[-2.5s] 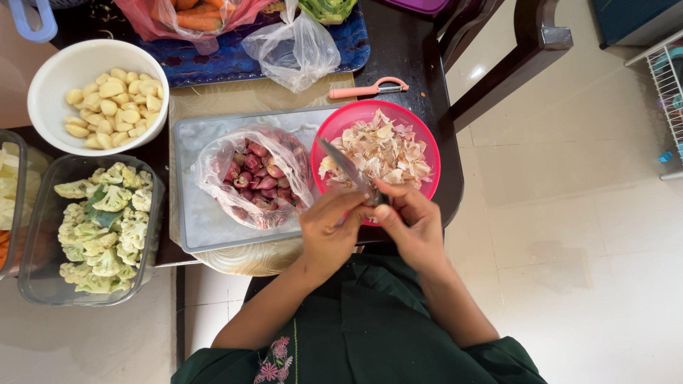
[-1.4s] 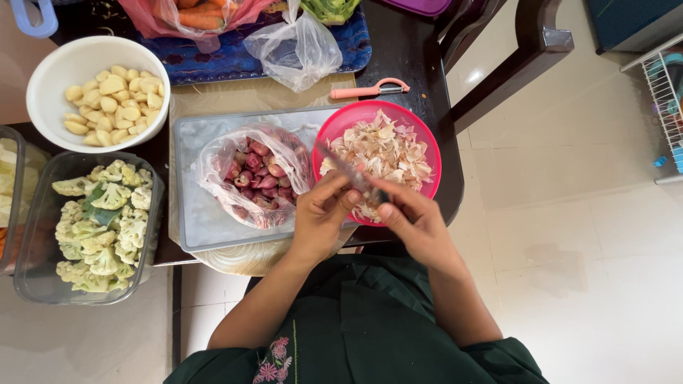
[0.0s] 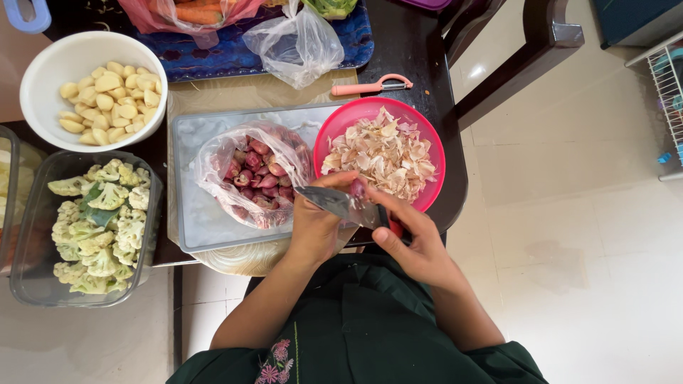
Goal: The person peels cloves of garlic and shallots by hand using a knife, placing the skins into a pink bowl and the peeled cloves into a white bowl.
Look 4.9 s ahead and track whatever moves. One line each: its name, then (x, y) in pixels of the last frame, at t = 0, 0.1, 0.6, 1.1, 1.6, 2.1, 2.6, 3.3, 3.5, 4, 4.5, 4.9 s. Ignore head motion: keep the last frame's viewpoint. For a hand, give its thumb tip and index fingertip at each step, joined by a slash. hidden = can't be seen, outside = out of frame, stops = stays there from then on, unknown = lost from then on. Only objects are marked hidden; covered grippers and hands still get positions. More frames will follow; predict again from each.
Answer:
kitchen knife with black and orange handle: (359, 212) (358, 210) (365, 199) (364, 200) (348, 206) (349, 213) (351, 200) (357, 197) (351, 201) (366, 195) (352, 199) (356, 197)
left hand: (355, 203)/(353, 175) (355, 202)/(353, 176) (356, 203)/(355, 176) (353, 202)/(351, 175) (346, 201)/(344, 175) (348, 206)/(347, 177) (348, 204)/(344, 176) (345, 196)/(343, 171) (345, 200)/(340, 169) (348, 201)/(346, 174) stops
right hand: (378, 229)/(376, 188) (374, 230)/(371, 193) (386, 219)/(376, 190) (380, 219)/(378, 185) (367, 227)/(363, 194) (369, 230)/(362, 196) (371, 221)/(363, 192) (370, 219)/(372, 181) (364, 222)/(363, 185) (382, 212)/(366, 186) (367, 218)/(363, 187) (376, 215)/(364, 190)

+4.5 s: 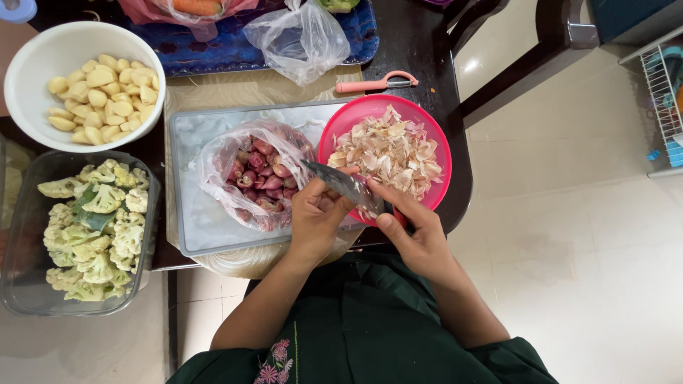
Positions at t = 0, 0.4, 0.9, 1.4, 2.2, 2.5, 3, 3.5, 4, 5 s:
kitchen knife with black and orange handle: (365, 196) (368, 194) (360, 202) (381, 184) (380, 182) (397, 170) (385, 193) (386, 194) (394, 178) (397, 166)
small purple shallot: (359, 181) (359, 184) (362, 186) (361, 189) (364, 186) (371, 178) (380, 173) (382, 176) (380, 172) (374, 169)
left hand: (358, 197)/(354, 168) (362, 196)/(359, 165) (359, 198)/(356, 171) (362, 202)/(358, 172) (366, 198)/(360, 172) (369, 188)/(368, 164) (372, 183)/(375, 156) (377, 186)/(383, 167) (375, 179)/(381, 162) (369, 177)/(371, 147)
right hand: (380, 217)/(375, 184) (390, 213)/(376, 187) (380, 225)/(376, 184) (395, 209)/(384, 175) (397, 206)/(388, 178) (413, 198)/(403, 168) (400, 213)/(403, 160) (401, 215)/(396, 177) (405, 201)/(397, 171) (418, 182)/(384, 177)

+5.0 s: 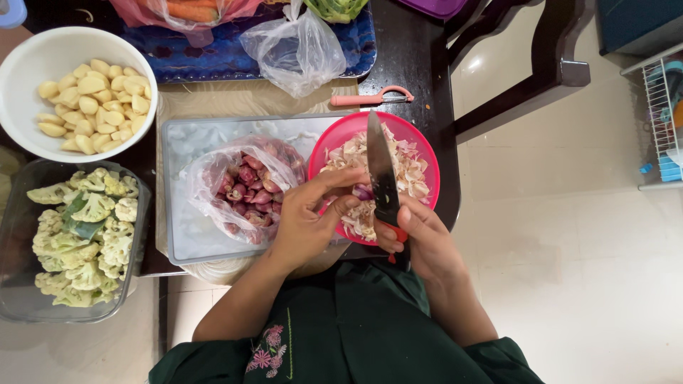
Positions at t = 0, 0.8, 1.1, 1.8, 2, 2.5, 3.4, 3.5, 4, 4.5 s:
kitchen knife with black and orange handle: (385, 191) (390, 182) (390, 179) (381, 184) (371, 203) (365, 204) (374, 203) (369, 206) (384, 198) (371, 205)
left hand: (357, 200)/(359, 170) (361, 195)/(366, 171) (364, 192)/(365, 162) (365, 198)/(360, 168) (357, 196)/(363, 176) (355, 198)/(364, 175) (359, 202)/(367, 175) (355, 201)/(365, 176) (360, 206)/(363, 185) (355, 209)/(368, 191)
right hand: (405, 210)/(372, 199) (405, 200)/(375, 188) (404, 202)/(377, 181) (394, 209)/(388, 175) (385, 224)/(386, 179) (376, 227)/(378, 186) (390, 223)/(384, 186) (383, 227)/(380, 189) (395, 218)/(384, 188) (384, 229)/(379, 191)

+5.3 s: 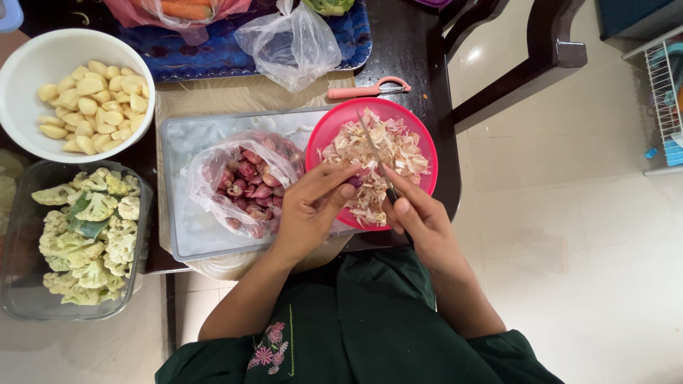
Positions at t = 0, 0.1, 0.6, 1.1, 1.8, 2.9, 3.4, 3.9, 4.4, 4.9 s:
kitchen knife with black and orange handle: (384, 175) (378, 193) (363, 191) (398, 176) (390, 157) (331, 167) (334, 202) (338, 215) (346, 215) (381, 185)
small purple shallot: (352, 182) (351, 181) (350, 186) (346, 182) (348, 186) (107, 140) stops
small reddish-pink shallot: hidden hidden hidden hidden hidden hidden (292, 194) (332, 201) (347, 203) (363, 188)
left hand: (353, 191)/(360, 168) (351, 191)/(353, 163) (355, 195)/(354, 169) (351, 194)/(344, 161) (353, 199)/(353, 174) (265, 200)/(259, 190) (298, 202)/(294, 186) (325, 207)/(329, 190) (336, 208)/(345, 196) (357, 195)/(368, 173)
right hand: (399, 204)/(386, 171) (390, 212)/(381, 174) (380, 214)/(374, 183) (391, 198)/(385, 167) (389, 174)/(391, 165) (336, 193)/(348, 154) (350, 227)/(351, 182) (354, 236)/(349, 197) (361, 236)/(362, 198) (401, 208)/(379, 200)

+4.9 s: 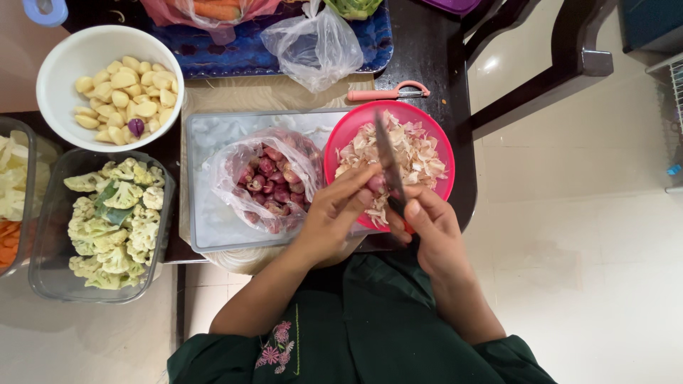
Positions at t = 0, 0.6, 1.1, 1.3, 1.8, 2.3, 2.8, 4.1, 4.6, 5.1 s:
kitchen knife with black and orange handle: (394, 181) (413, 154) (394, 187) (380, 172) (365, 177) (321, 175) (307, 179) (306, 167) (311, 217) (375, 195)
small reddish-pink shallot: (376, 183) (372, 185) (377, 183) (368, 188) (356, 191) (316, 193) (284, 189) (266, 185) (304, 192) (356, 182)
left hand: (369, 191)/(381, 169) (375, 194)/(370, 146) (367, 194)/(364, 181) (354, 195)/(357, 186) (290, 181)/(276, 160) (313, 201)/(311, 189) (270, 191)/(281, 179) (261, 192)/(261, 178) (303, 204)/(298, 193) (347, 191)/(346, 176)
right hand: (413, 205)/(391, 196) (423, 180)/(417, 151) (389, 200)/(388, 167) (377, 198)/(376, 181) (363, 200)/(359, 195) (321, 197)/(312, 193) (298, 194)/(293, 171) (313, 196)/(300, 163) (323, 236)/(319, 196) (395, 213)/(368, 190)

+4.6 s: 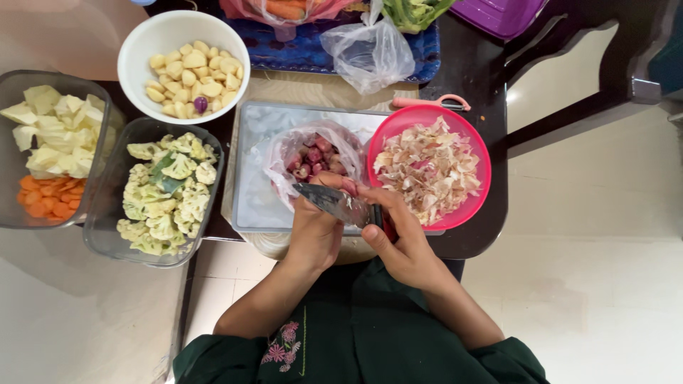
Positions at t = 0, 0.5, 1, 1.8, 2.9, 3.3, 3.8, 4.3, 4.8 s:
kitchen knife with black and orange handle: (354, 209) (416, 198) (457, 187) (426, 204) (434, 205) (428, 202) (425, 201) (429, 202) (420, 203)
small reddish-pink shallot: (348, 187) (397, 184) (417, 190) (412, 195) (414, 192) (410, 183) (401, 188) (406, 188) (406, 192)
left hand: (346, 197)/(342, 187) (388, 191)/(387, 177) (410, 194)/(417, 180) (410, 194)/(419, 188) (407, 189)/(417, 182) (409, 196)/(405, 180) (403, 197)/(399, 180) (404, 194)/(404, 181) (403, 196)/(405, 182)
right hand: (365, 228)/(364, 191) (434, 216)/(408, 193) (468, 202)/(452, 178) (434, 223)/(427, 195) (454, 212)/(421, 204) (444, 210)/(419, 189) (440, 210)/(416, 189) (442, 214)/(424, 185) (435, 222)/(417, 194)

